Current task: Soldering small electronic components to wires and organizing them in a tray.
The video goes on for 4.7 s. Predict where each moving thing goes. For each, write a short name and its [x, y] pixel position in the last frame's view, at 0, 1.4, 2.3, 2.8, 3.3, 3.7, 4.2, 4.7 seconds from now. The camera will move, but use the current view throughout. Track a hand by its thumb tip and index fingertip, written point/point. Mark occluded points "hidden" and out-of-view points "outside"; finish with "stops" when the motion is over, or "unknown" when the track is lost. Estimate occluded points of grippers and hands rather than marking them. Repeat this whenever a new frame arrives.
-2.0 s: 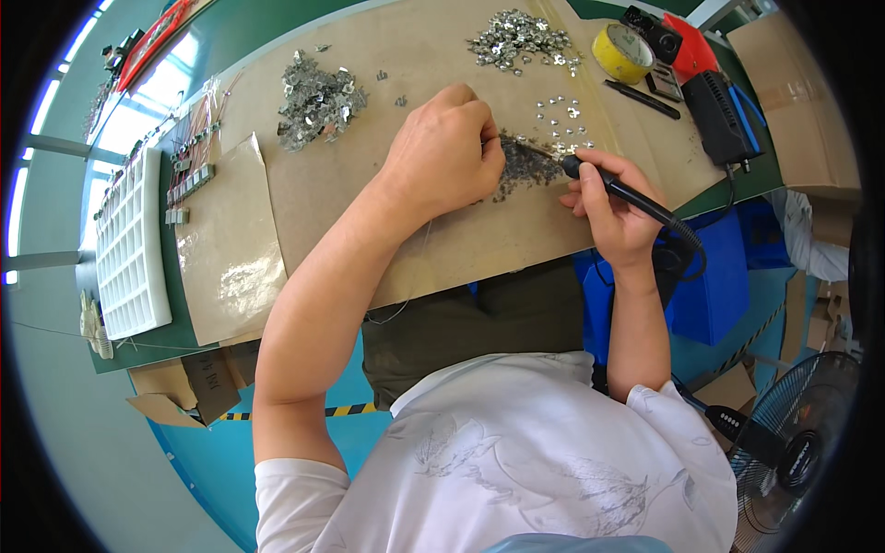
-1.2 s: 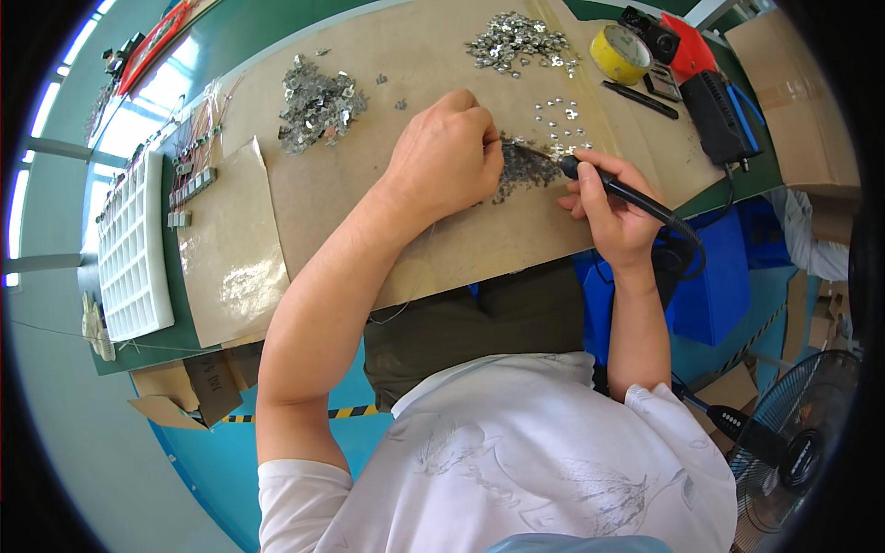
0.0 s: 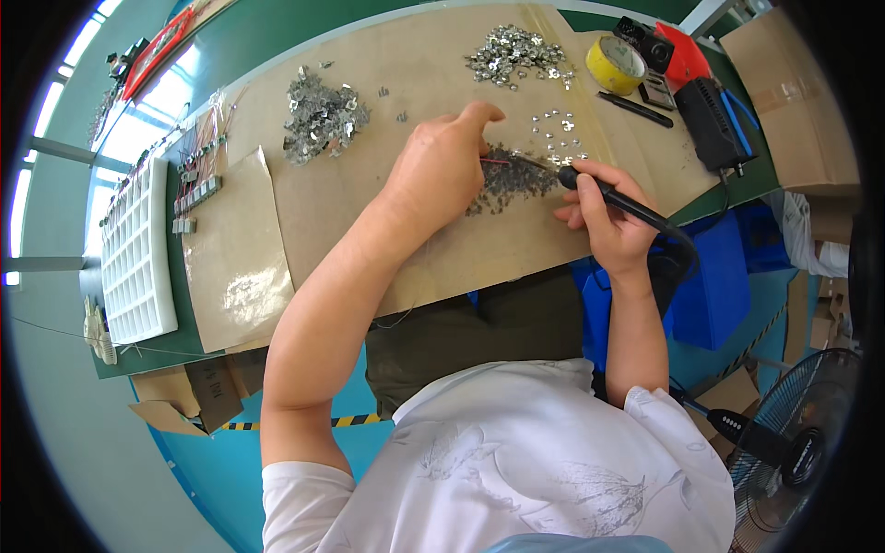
black soldering iron: [608, 194] [608, 190] [604, 188] [606, 189] [605, 190] [623, 181] [639, 111] [446, 72]
small motor with red wires and circuit board: [489, 160] [418, 143] [413, 161] [414, 161] [414, 162] [418, 159] [440, 156] [447, 159]
thin solder wire: [396, 321] [400, 313] [404, 315] [408, 313] [416, 301] [417, 302] hidden hidden
left hand: [482, 139]/[485, 128] [474, 169]/[476, 155] [494, 162]/[485, 153] [495, 163]/[486, 155] [494, 163]/[486, 157] [497, 162]/[487, 158] [498, 172]/[494, 157] [499, 180]/[496, 154]
right hand: [576, 179]/[573, 164] [583, 175]/[580, 160] [578, 176]/[575, 161] [577, 176]/[574, 161] [577, 176]/[574, 161] [595, 164]/[590, 147] [612, 80]/[607, 54] [418, 109]/[401, 79]

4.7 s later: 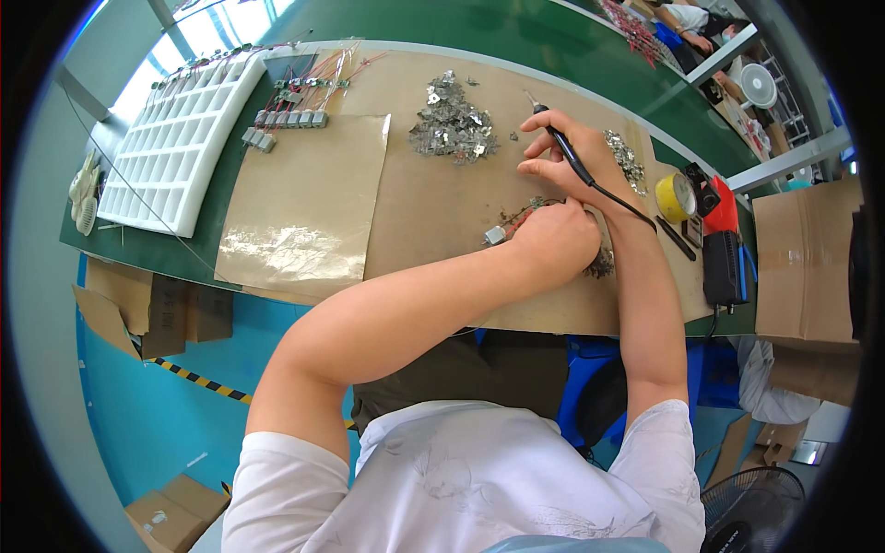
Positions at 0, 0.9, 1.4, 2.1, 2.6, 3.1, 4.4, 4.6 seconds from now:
black soldering iron: [566, 148] [619, 221] [625, 217] [612, 227] [599, 219] [587, 221] stops
small motor with red wires and circuit board: [523, 214] [560, 222] [473, 94] [179, 76] hidden hidden hidden hidden
left hand: [558, 250]/[563, 228] [528, 218]/[513, 209] [432, 119]/[419, 119] [173, 85]/[165, 89] [269, 142]/[252, 141] [254, 145]/[245, 145] [539, 208]/[538, 185] [551, 158]/[544, 148]
right hand: [529, 164]/[528, 133] [594, 204]/[601, 178] [602, 199]/[608, 174] [592, 211]/[594, 185] [586, 214]/[584, 192] [580, 217]/[576, 196] stops

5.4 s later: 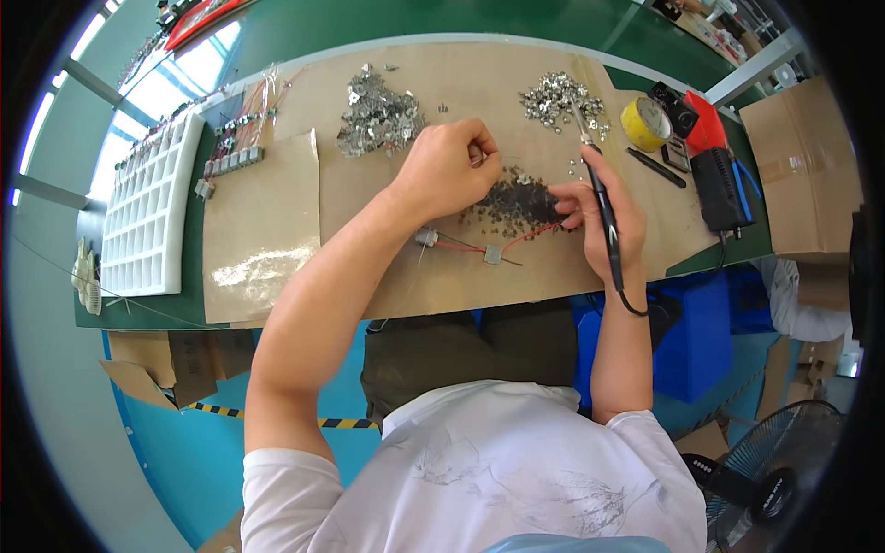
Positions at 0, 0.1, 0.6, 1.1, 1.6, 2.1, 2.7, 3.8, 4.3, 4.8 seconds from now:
black soldering iron: [603, 199] [608, 211] [606, 222] [604, 219] [603, 220] [601, 220] [600, 222] [536, 260] [548, 262] [572, 233]
small motor with red wires and circuit board: [487, 253] [487, 253] [487, 253] [487, 253] [487, 253] [487, 253] [487, 253] [488, 251] [497, 245] [503, 204]
thin solder wire: [418, 260] [422, 254] [420, 261] [421, 264] [421, 266] [423, 264] [426, 260] [405, 230] [409, 263] [415, 250]
left hand: [491, 158]/[484, 154] [494, 163]/[485, 158] [493, 178]/[486, 174] unknown
right hand: [575, 186]/[576, 152] [588, 200]/[589, 166] [583, 206]/[578, 191] [579, 204]/[574, 189] [577, 205]/[573, 192] [577, 205]/[573, 192] [576, 206]/[572, 194] [514, 258]/[513, 229] [517, 249]/[525, 224] [533, 212]/[543, 194]

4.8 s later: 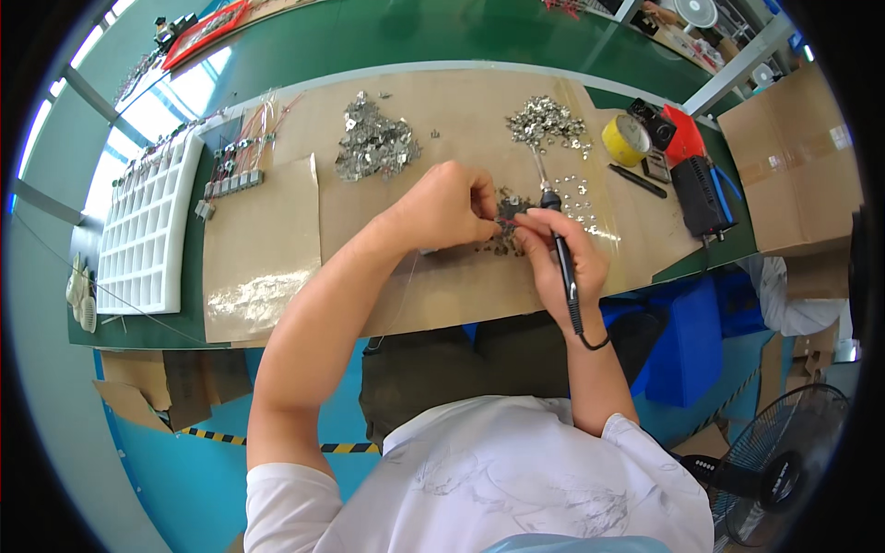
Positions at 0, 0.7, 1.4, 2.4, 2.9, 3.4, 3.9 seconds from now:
black soldering iron: [560, 249] [552, 250] [589, 237] [582, 239] [581, 239] [602, 216] [572, 217]
small motor with red wires and circuit board: [495, 225] [468, 222] [489, 228] [492, 223] stops
left hand: [491, 231]/[481, 217] [499, 204]/[494, 202] [488, 201]/[481, 198] stops
right hand: [523, 232]/[532, 214] [528, 229]/[530, 214] [565, 227]/[566, 210] [556, 229]/[559, 216] [557, 229]/[558, 216] [579, 199]/[583, 178] [558, 203]/[554, 180]

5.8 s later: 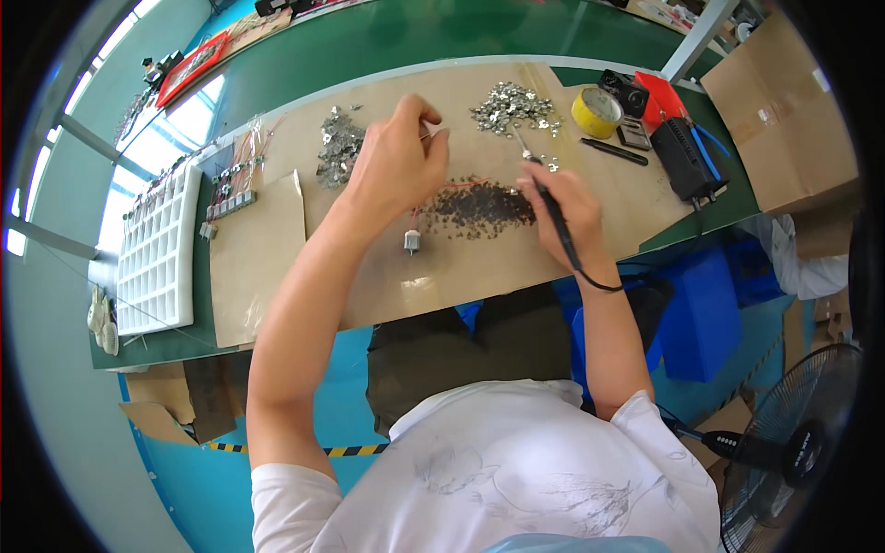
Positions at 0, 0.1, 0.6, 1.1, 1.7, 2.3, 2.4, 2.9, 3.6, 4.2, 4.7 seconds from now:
black soldering iron: [549, 203] [568, 196] [581, 224] stops
thin solder wire: [427, 134] [447, 131] [432, 271] [433, 275] [434, 276] [433, 276] [434, 276] [433, 277] [405, 330] stops
left hand: [442, 138]/[430, 126] [460, 133]/[452, 129] [487, 191]/[479, 186] [487, 193]/[479, 188] [488, 193]/[481, 189] [490, 194]/[484, 190] [491, 194]/[484, 190] [492, 194]/[486, 189] [472, 172]/[476, 169] [477, 180]/[468, 177] [491, 196]/[485, 191]
right hand: [530, 187]/[528, 165] [544, 191]/[554, 163] [558, 210]/[560, 201] stops

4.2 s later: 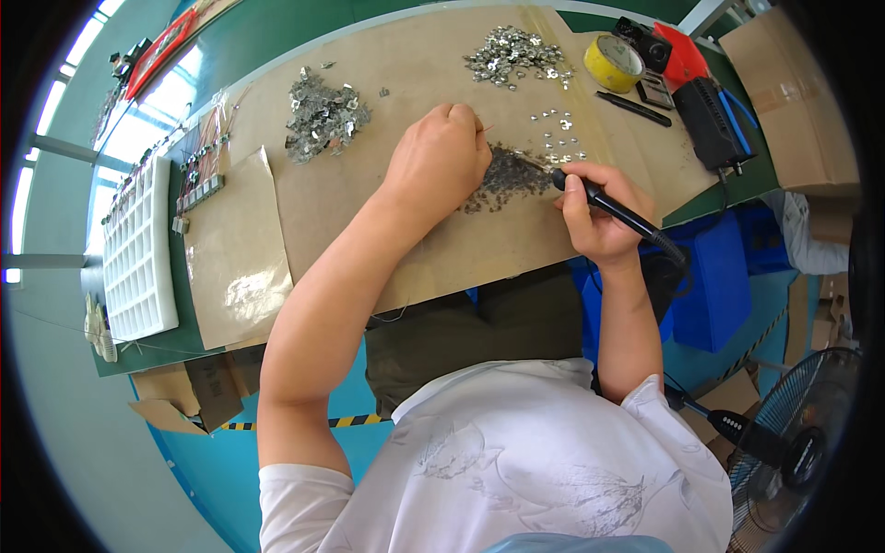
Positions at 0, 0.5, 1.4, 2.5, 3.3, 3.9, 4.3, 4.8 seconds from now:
black soldering iron: [599, 198] [600, 198] [599, 197] [640, 118] [422, 66] [554, 132] [577, 136] [582, 130]
small motor with red wires and circuit board: hidden hidden hidden hidden hidden [478, 155] [477, 153] [433, 134]
left hand: [477, 136]/[467, 133] [495, 155]/[487, 149] [500, 157]/[491, 153] [508, 155]/[495, 153] [502, 158]/[499, 147] [477, 122]/[458, 118] [450, 189]/[437, 177] [425, 203]/[417, 193]
right hand: [569, 176]/[571, 167] [575, 176]/[573, 167] [576, 176]/[574, 167] [614, 83]/[610, 57] [400, 81]/[380, 60] [528, 120]/[522, 93] [537, 121]/[535, 93] [542, 111]/[544, 82]

